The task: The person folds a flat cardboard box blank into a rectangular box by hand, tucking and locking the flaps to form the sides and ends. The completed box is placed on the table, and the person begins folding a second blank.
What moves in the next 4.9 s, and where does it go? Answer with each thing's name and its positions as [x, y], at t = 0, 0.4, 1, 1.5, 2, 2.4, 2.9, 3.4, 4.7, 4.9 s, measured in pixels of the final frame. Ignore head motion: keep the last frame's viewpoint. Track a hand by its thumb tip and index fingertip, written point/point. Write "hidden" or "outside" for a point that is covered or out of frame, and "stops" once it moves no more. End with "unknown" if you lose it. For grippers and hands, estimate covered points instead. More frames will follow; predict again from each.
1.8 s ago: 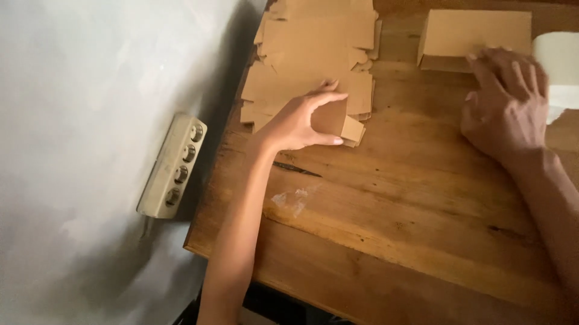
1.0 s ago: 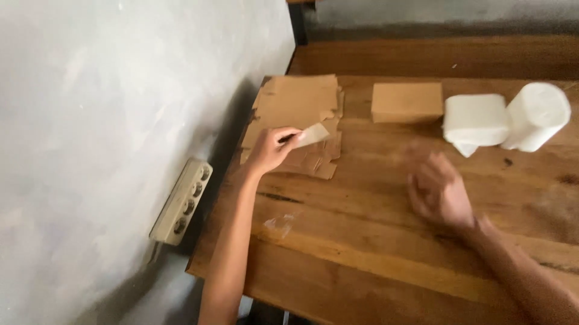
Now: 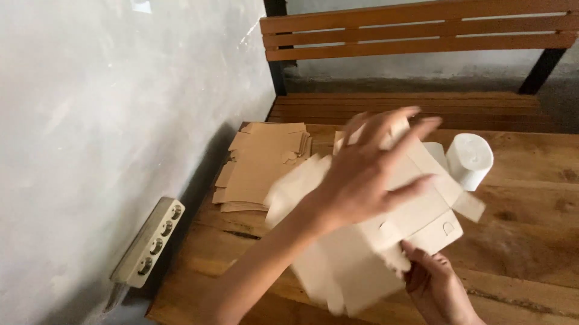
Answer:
flat brown cardboard box blank: [371, 226] [366, 252] [381, 251] [341, 213] [347, 227] [343, 239] [334, 251] [331, 248] stops
left hand: [431, 181]/[429, 123] [350, 213]/[335, 183] [327, 218]/[326, 209] [297, 177]/[305, 176] [304, 186]/[308, 180] [309, 180]/[309, 168] [356, 299]/[367, 224] [355, 300]/[367, 224] [369, 290]/[373, 226] [369, 292]/[373, 227]
right hand: [407, 248]/[401, 239] [378, 279]/[365, 279] [404, 284]/[383, 285] [365, 301]/[365, 266] [418, 237]/[401, 237] [403, 252]/[391, 249] [408, 257]/[405, 270] [395, 251]/[386, 227] [378, 285]/[380, 221] [379, 283]/[382, 222]

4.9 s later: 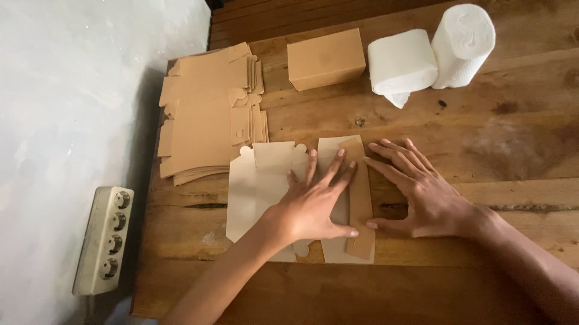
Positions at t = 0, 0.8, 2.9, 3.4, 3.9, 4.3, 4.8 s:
right hand: [368, 226]/[362, 158] [368, 174]/[371, 145] [373, 218]/[368, 154] [371, 215]/[368, 153] [371, 208]/[366, 154] [368, 182]/[366, 142] [371, 201]/[365, 141]

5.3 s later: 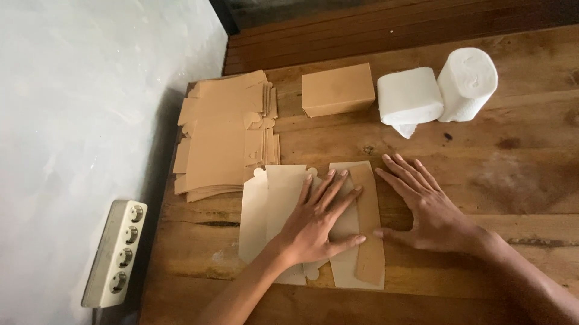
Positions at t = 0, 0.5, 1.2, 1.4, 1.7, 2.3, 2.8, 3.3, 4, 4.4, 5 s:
right hand: [373, 236]/[376, 168] [373, 192]/[374, 157] [373, 255]/[369, 166] [378, 257]/[367, 167] [371, 223]/[369, 168] [372, 206]/[373, 164] [376, 254]/[373, 163] [372, 217]/[374, 165] [374, 212]/[372, 164] [379, 249]/[370, 163] [375, 198]/[375, 161]

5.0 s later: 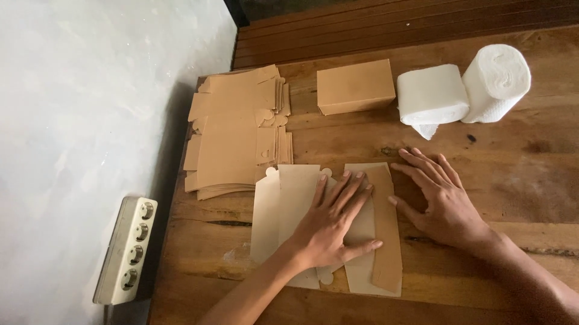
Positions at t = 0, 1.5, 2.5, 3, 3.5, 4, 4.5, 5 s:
flat brown cardboard box blank: [326, 228] [337, 194] [326, 219] stops
left hand: [380, 246]/[372, 188] [235, 152]/[261, 139] [361, 266]/[383, 211] [374, 258]/[376, 225] [377, 260]/[377, 223] [378, 267]/[385, 206] [381, 263]/[385, 201] [388, 267]/[386, 198]
right hand: [392, 201]/[393, 163] [409, 205]/[401, 182] [393, 226]/[385, 213] [392, 259]/[390, 171] [393, 199]/[397, 153] [390, 227]/[395, 162] [388, 252]/[393, 163] [391, 198]/[390, 154]

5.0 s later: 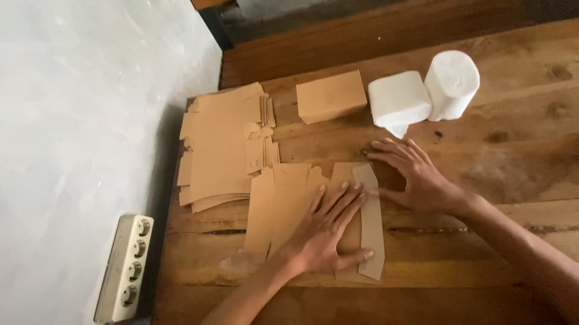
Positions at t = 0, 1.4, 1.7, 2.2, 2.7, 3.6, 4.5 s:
right hand: [373, 194]/[368, 154] [374, 192]/[371, 150] [373, 191]/[370, 150] [374, 248]/[371, 151] [373, 234]/[372, 153] [371, 205]/[365, 153] [371, 198]/[365, 153]

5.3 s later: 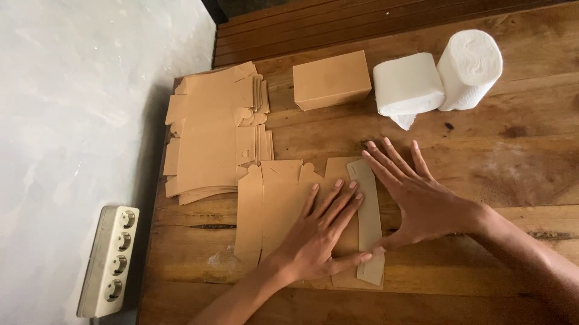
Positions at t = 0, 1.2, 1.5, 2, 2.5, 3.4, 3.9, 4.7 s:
left hand: [370, 258]/[362, 194] [368, 258]/[360, 195] [369, 258]/[360, 196] [368, 257]/[360, 195] [368, 258]/[360, 197] [369, 258]/[361, 195] [368, 259]/[360, 195] [360, 246]/[346, 186]
right hand: [370, 259]/[362, 150] [373, 192]/[366, 145] [371, 218]/[363, 147] [368, 261]/[363, 149] [367, 212]/[368, 141] [366, 207]/[366, 144] [371, 256]/[361, 155] [370, 189]/[368, 144]

